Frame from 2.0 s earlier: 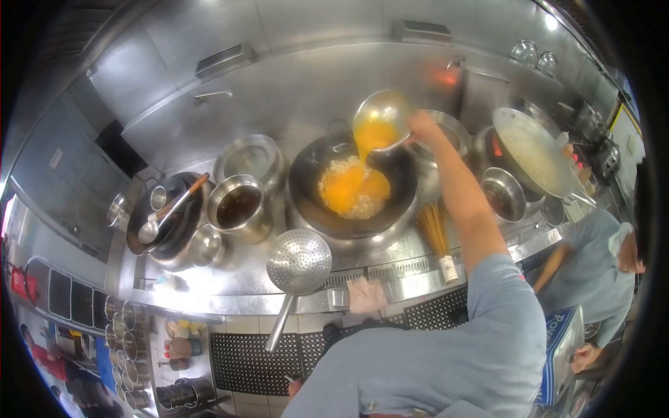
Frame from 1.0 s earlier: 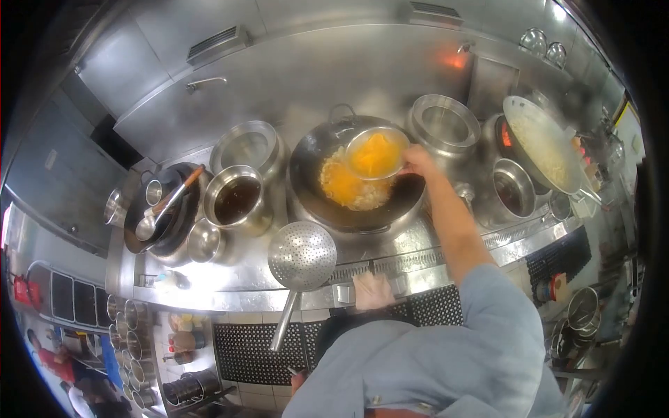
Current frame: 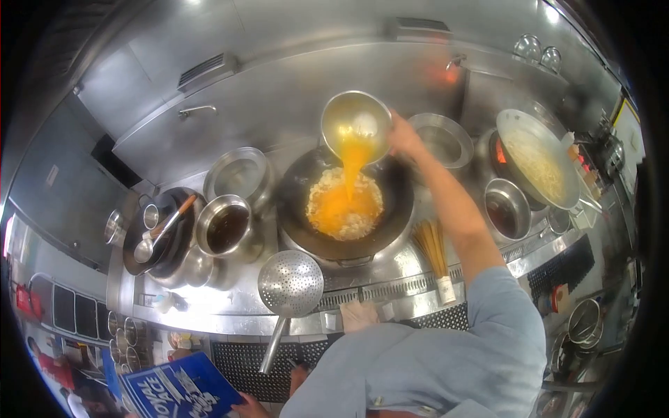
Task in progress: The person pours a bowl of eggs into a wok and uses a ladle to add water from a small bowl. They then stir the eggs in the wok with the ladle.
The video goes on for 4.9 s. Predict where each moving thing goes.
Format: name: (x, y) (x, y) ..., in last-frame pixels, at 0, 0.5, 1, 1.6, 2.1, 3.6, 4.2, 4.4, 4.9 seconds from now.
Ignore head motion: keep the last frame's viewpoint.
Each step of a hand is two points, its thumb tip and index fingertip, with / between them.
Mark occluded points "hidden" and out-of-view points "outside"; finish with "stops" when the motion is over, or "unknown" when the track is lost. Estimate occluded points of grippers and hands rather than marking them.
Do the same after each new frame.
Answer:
steel mixing bowl: (356, 127) (321, 99) (333, 66) (356, 146) (414, 196) (442, 325) (457, 326) (456, 323) (444, 342)
dark cleaning cloth: hidden hidden (325, 386) (376, 414) outside (458, 369) (458, 368) (470, 368) outside
left hand: (253, 398)/(252, 387) (197, 354)/(208, 345) (269, 354)/(268, 353) (368, 415)/(363, 416) outside (453, 365)/(447, 359) (450, 354)/(447, 351) (459, 367)/(453, 361) outside
right hand: (387, 130)/(386, 109) (367, 93)/(348, 65) (404, 36)/outside (383, 150)/(377, 133) (438, 212)/(424, 211) (452, 343)/(442, 337) (477, 319)/(463, 319) (477, 314)/(465, 313) (462, 327)/(454, 328)

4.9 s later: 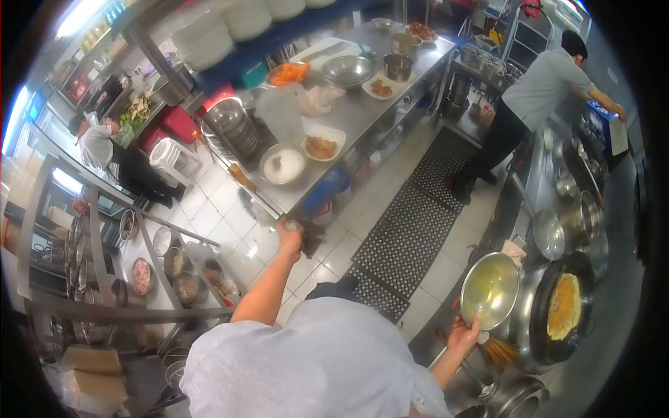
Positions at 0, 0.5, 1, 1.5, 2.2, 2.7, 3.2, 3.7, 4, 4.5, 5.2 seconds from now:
steel mixing bowl: (489, 291) (448, 269) (461, 265) (478, 302) (515, 390) (513, 390) (498, 389) (503, 390) (497, 387) (520, 380) (520, 376)
long-handled steel ladle: (468, 368) (468, 368) (468, 368) (473, 374) outside outside outside outside outside stops
dark cleaning cloth: (306, 236) (270, 197) hidden hidden hidden hidden hidden hidden hidden hidden hidden
left hand: (305, 233)/(290, 218) (266, 198)/(255, 189) (391, 257)/(398, 247) (454, 287)/(461, 283) (516, 376)/(524, 365) (507, 390)/(509, 389) (498, 402)/(499, 400) (492, 384)/(481, 384) (487, 383)/(486, 378) (526, 361)/(526, 357) (526, 366)/(536, 364)
right hand: (476, 316)/(474, 310) (437, 293)/(436, 287) (439, 284)/(441, 279) (455, 347)/(457, 367) outside outside outside outside outside (506, 362)/(507, 362) (503, 369)/(505, 368)

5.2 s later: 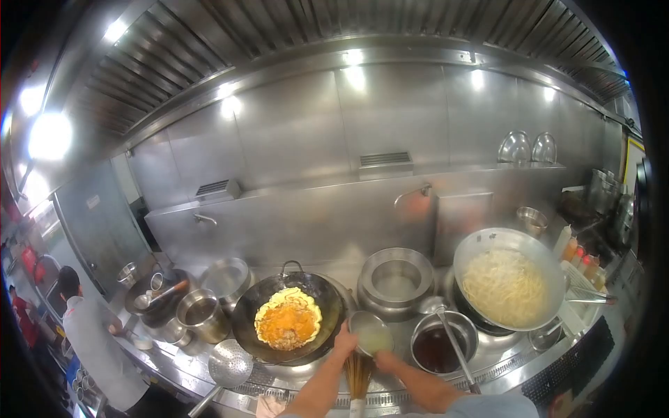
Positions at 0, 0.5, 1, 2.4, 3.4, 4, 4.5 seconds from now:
steel mixing bowl: (369, 333) (370, 333) (365, 329) (376, 321) (387, 334) (388, 333) (383, 330)
long-handled steel ladle: (452, 338) (452, 338) (452, 338) (452, 338) (407, 291) (423, 298) (430, 309)
left hand: (358, 338)/(350, 324) (357, 336)/(351, 322) (354, 335)/(350, 324) (372, 310)/(385, 289) (386, 355)/(378, 351) (399, 336)/(393, 330) (398, 350)/(396, 342)
right hand: (373, 358)/(371, 354) (370, 356)/(368, 353) (367, 354)/(365, 350) (384, 339)/(384, 337) (417, 292)/(416, 292) (452, 308)/(442, 309) (453, 342)/(450, 331)

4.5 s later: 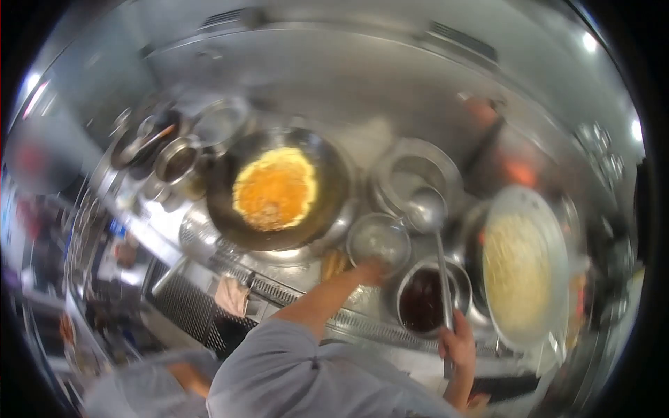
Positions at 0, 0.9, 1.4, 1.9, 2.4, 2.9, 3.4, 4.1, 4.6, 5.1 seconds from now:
steel mixing bowl: (378, 243) (378, 248) (373, 241) (381, 246) (378, 240) (342, 307) (304, 374) outside outside outside
long-handled steel ladle: (442, 266) (426, 215) (440, 261) (455, 300) (472, 236) (483, 255) (508, 182) (523, 200) (522, 190) (469, 260)
left hand: (384, 275)/(386, 262) (393, 280)/(391, 270) (392, 246)/(392, 237) (384, 267)/(385, 257) (364, 257)/(373, 249) (324, 346)/(335, 328) outside/(294, 394) outside outside outside
right hand: (444, 330)/(447, 309) (448, 226)/(441, 228) (448, 317)/(445, 300) (438, 363)/(456, 343) (477, 287)/(475, 285) (477, 301)/(478, 288) (506, 249)/(502, 234) (522, 266)/(529, 240) (526, 258)/(531, 230) (449, 342)/(443, 329)

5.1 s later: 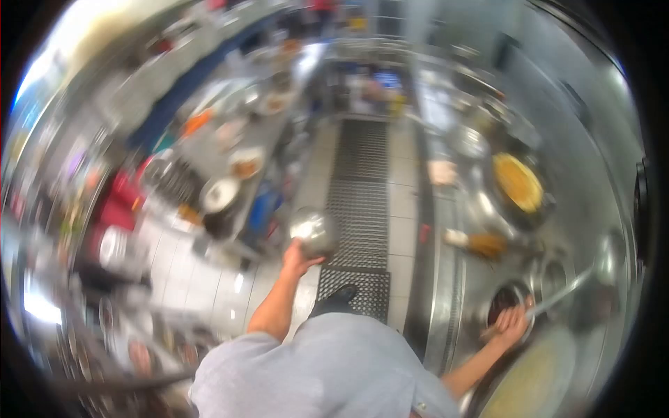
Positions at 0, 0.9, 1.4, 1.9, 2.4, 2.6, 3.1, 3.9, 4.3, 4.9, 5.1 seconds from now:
steel mixing bowl: (313, 233) (279, 123) (273, 106) (248, 126) (249, 127) (249, 127) (249, 127) (249, 127) (249, 127) hidden hidden
long-handled steel ladle: (565, 291) (427, 146) (415, 111) (384, 65) (381, 65) (381, 65) (377, 67) (359, 68) (365, 67) (494, 128) (533, 177)
perforated steel colander bowl: (243, 101) (243, 101) (243, 101) (243, 101) (243, 101) (241, 101) (242, 97) (230, 78) hidden hidden hidden
left hand: (298, 238)/(306, 238) (275, 151)/(277, 147) (277, 122)/(277, 120) (243, 116)/(238, 119) (227, 116)/(224, 121) (229, 116)/(227, 121) (227, 112)/(227, 113) (223, 100)/(224, 101) (264, 128)/(265, 131) (372, 117)/(371, 120) (393, 140)/(392, 143)
right hand: (523, 307)/(529, 296) (395, 195)/(395, 187) (395, 146)/(397, 144) (377, 95)/(378, 94) (375, 90)/(375, 89) (376, 87)/(376, 86) (371, 88)/(371, 88) (357, 85)/(356, 85) (356, 86)/(356, 86) (469, 136)/(483, 144) (513, 184)/(520, 191)

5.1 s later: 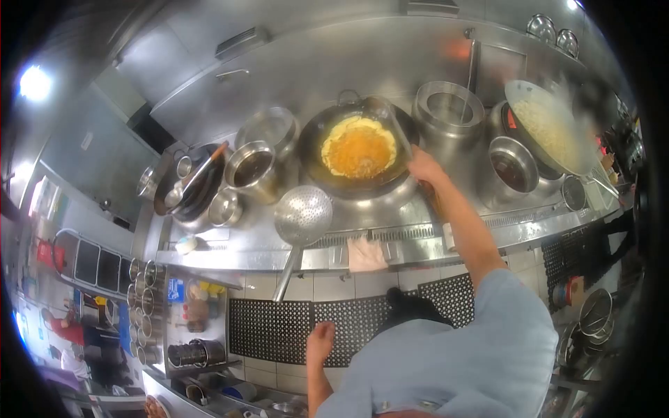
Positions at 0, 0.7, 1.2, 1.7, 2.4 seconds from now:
long-handled steel ladle: (397, 131) (365, 157) (385, 170) (409, 174) (400, 146)
left hand: (331, 328)/(331, 327) (364, 194)/(361, 185) (370, 189)/(367, 186) stops
right hand: (411, 162)/(411, 153) (394, 184)/(385, 170) (428, 207)/(415, 182) (455, 210)/(440, 184) (412, 190)/(414, 172)

